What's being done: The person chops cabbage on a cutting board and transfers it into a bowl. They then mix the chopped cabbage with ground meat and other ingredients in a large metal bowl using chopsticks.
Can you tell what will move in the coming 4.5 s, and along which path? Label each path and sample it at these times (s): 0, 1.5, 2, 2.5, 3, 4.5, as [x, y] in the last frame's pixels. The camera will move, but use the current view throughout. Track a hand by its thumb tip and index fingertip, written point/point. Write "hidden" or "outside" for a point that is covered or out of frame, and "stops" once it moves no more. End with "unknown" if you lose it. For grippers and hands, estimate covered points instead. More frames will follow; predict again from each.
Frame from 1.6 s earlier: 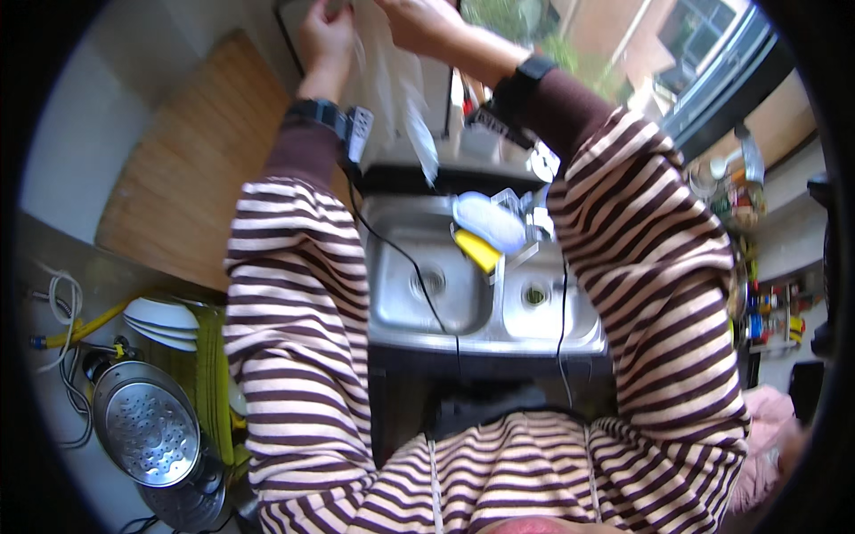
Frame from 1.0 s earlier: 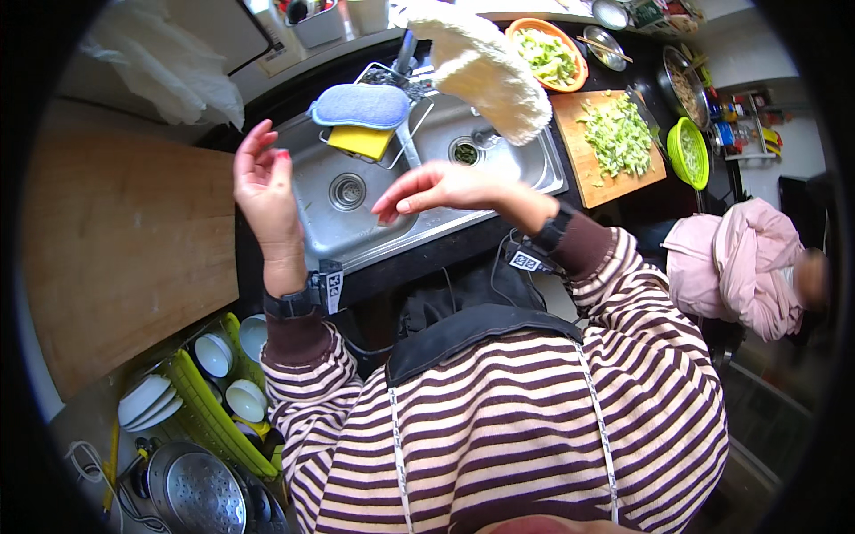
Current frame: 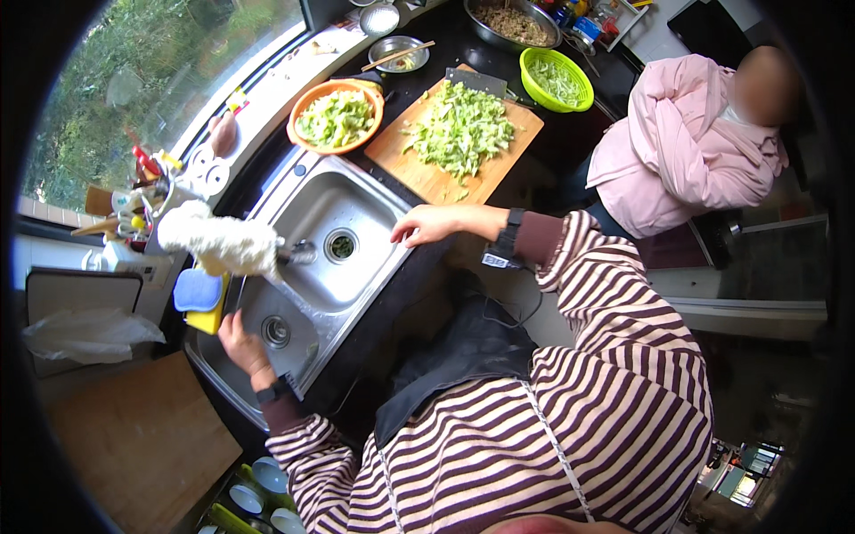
cleaver with black handle: [481, 84] [499, 98] [491, 104] [493, 97] [498, 86] [463, 115]
left hand: [239, 330]/[237, 310] [453, 131]/[450, 108] [451, 132]/[455, 123] [415, 118]/[401, 102] [450, 122]/[442, 115] [434, 173]/[429, 166]
right hand: [404, 247]/[391, 242] [522, 135]/[519, 124] [512, 134]/[514, 130] [516, 126]/[517, 128] [518, 117]/[517, 115] [490, 132]/[494, 128]

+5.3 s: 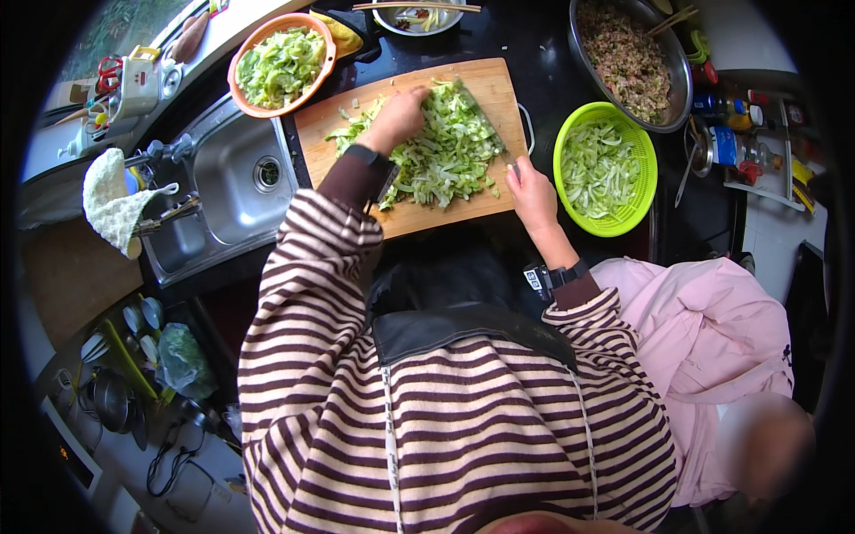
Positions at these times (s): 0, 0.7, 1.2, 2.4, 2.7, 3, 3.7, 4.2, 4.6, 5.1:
cleaver with black handle: [484, 123] [393, 152] [401, 140] [392, 154] [390, 121] [399, 134] [423, 139] [424, 140] [421, 134] [413, 118]
small steel bowl of ginger and spice water: [418, 11] [418, 11] [418, 11] [418, 11] [418, 11] [418, 11] [418, 11] [419, 7] [417, 6] [436, 1]
pile of chopped cabbage: [434, 147] [414, 142] [404, 149] [410, 141] stops
left hand: [414, 113]/[430, 95] [380, 174]/[377, 154] [391, 184]/[381, 174] [404, 236]/[394, 207] [399, 228]/[386, 195] [380, 199]/[376, 182] [390, 170]/[400, 130] [394, 173]/[399, 134] [390, 164]/[400, 126] [381, 127]/[392, 104]
right hand: [509, 170]/[520, 174] [439, 185]/[451, 178] [442, 157]/[458, 154] [437, 166]/[450, 162] [440, 147]/[453, 144] [446, 150]/[459, 145] [469, 63]/[456, 38] [452, 36]/[442, 32] [452, 37]/[442, 37] [426, 76]/[427, 70]

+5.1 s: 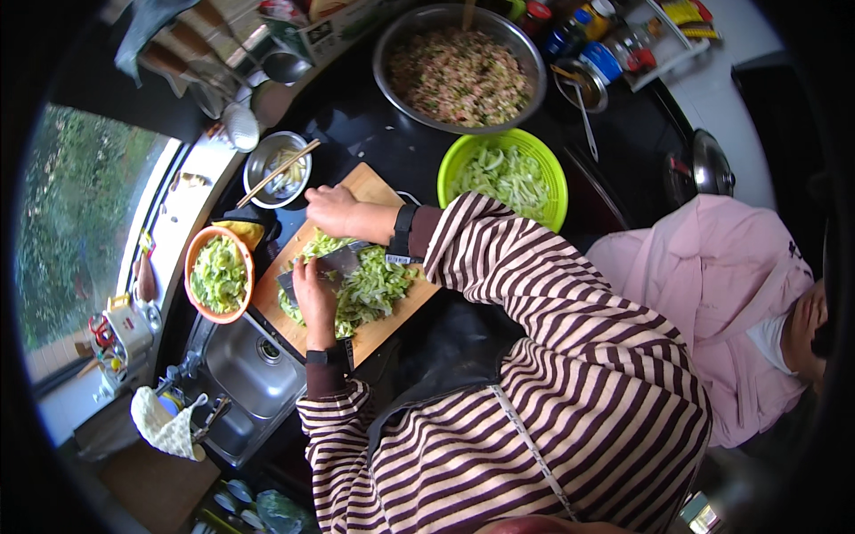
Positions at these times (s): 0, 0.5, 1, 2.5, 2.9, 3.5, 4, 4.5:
green colander of sliced cabbage: [504, 180] [504, 180] [508, 201] [455, 154] [306, 422] [246, 432] [234, 422] [234, 425]
left hand: [318, 281]/[314, 259] [301, 286]/[298, 267] [310, 276]/[306, 256] [468, 174]/[442, 172] [356, 384]/[352, 376] unknown
right hand: [320, 223]/[319, 217] [455, 196]/[450, 185] [541, 242]/[536, 231] [554, 152]/[520, 139] [317, 379]/[316, 376] [263, 416]/[264, 412] [246, 405]/[243, 401] [270, 425]/[276, 414]

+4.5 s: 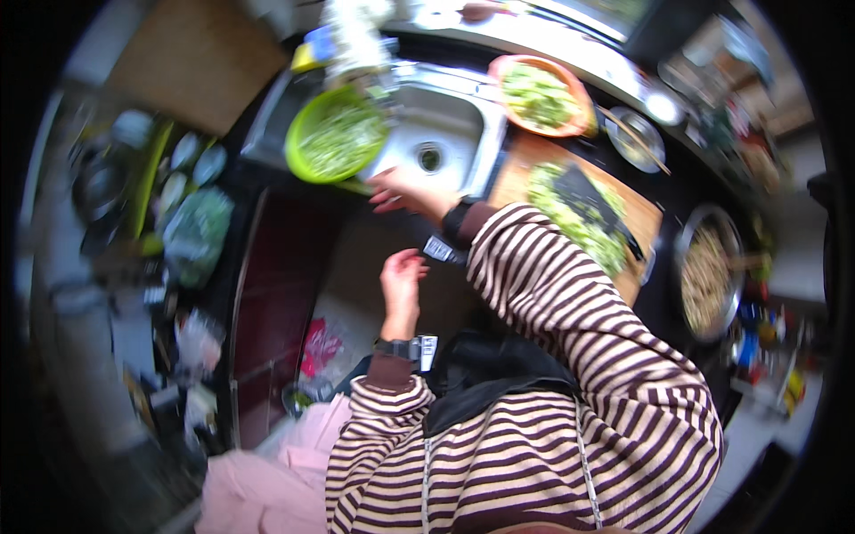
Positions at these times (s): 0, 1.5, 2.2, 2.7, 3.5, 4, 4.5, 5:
large metal bowl of meat filling: [708, 272] [668, 263] [672, 264] [677, 266] [681, 267] [685, 266] stops
small steel bowl of ginger and spice water: [636, 139] [636, 139] [636, 139] [636, 139] [636, 139] [636, 139] [636, 139] [613, 136]
pair of wooden chopsticks: [635, 139] [635, 139] [635, 139] [635, 139] [635, 139] [635, 139] [635, 139] [610, 137]
pair of light wooden chopsticks: [743, 263] [737, 289] [733, 261] [735, 304] [751, 274] [726, 297] [730, 282] [735, 306]
left hand: [416, 259]/[415, 250] [645, 263]/[640, 250] [639, 267]/[636, 255] [642, 267]/[639, 251] [643, 272]/[636, 257] [642, 267]/[637, 253] [644, 207]/[627, 194] [618, 153]/[604, 156]
right hand: [365, 180]/[372, 186] [723, 281]/[720, 280] [715, 253]/[711, 250] [705, 311]/[703, 306] [741, 271]/[735, 267] [695, 305]/[692, 301] [704, 286]/[700, 281] [721, 311]/[717, 306]

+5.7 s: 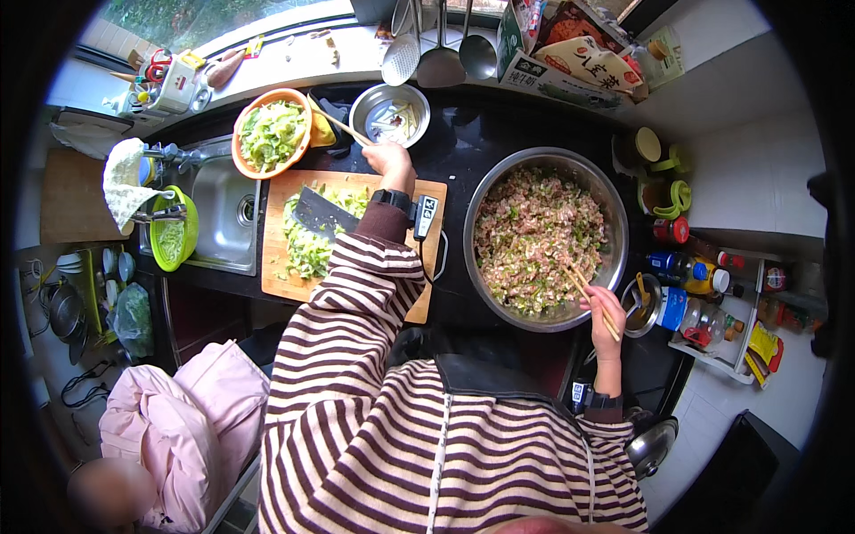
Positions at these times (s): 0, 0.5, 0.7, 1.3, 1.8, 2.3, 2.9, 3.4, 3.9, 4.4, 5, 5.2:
small steel bowl of ginger and spice water: [390, 116] [390, 117] [391, 121] [403, 182] [456, 230] [497, 233] [530, 233] stops
pair of wooden chopsticks: [350, 129] [352, 131] [352, 140] [345, 199] [384, 215] [438, 200] [484, 191] [496, 184] [502, 185] stops
pair of light wooden chopsticks: [592, 302] [619, 287] [566, 285] [579, 272] [598, 313] [597, 339] stops
left hand: [382, 142]/[382, 145] [378, 140]/[386, 144] [376, 145]/[382, 147] [373, 212]/[372, 210] [406, 243]/[411, 241] [443, 234]/[446, 236] [472, 225]/[477, 226] [477, 222]/[481, 222] [479, 226]/[479, 222] [479, 225]/[478, 219] [478, 225]/[476, 216] [478, 223]/[477, 211]
right hand: [594, 296]/[588, 290] [617, 283]/[611, 276] [553, 285]/[552, 275] [568, 262]/[561, 252] [592, 295]/[584, 290] [625, 314]/[628, 292] [529, 285]/[554, 249] [526, 273]/[544, 245] [517, 268]/[534, 240] [510, 267]/[521, 234] [504, 263]/[514, 231] [503, 262]/[513, 230]

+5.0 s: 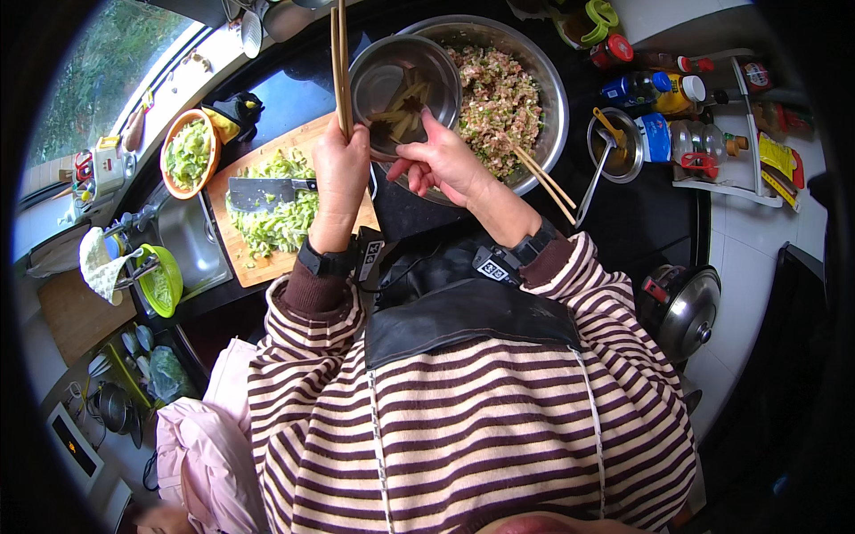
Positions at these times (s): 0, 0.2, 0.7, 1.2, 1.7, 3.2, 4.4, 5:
small steel bowl of ginger and spice water: [402, 97] [402, 96] [399, 93] [395, 95] [389, 96] [374, 88] [372, 68] [376, 67]
pair of wooden chopsticks: [342, 73] [343, 74] [345, 72] [328, 74] [320, 81] [301, 100] [326, 74] [336, 70]
pair of light wooden chopsticks: [544, 183] [544, 183] [544, 183] [544, 183] [544, 183] [543, 183] [527, 160] [502, 154]
left hand: [358, 124]/[358, 118] [357, 122]/[356, 113] [356, 121]/[353, 99] [351, 122]/[353, 113] [345, 126]/[349, 123] [337, 119]/[345, 124] [356, 102]/[346, 110] [356, 100]/[345, 107]
right hand: [403, 147]/[414, 114] [402, 146]/[412, 114] [395, 141]/[401, 112] [404, 147]/[413, 111] [423, 152]/[438, 108] [510, 142]/[514, 129] [506, 171]/[505, 171] [488, 163]/[493, 167]

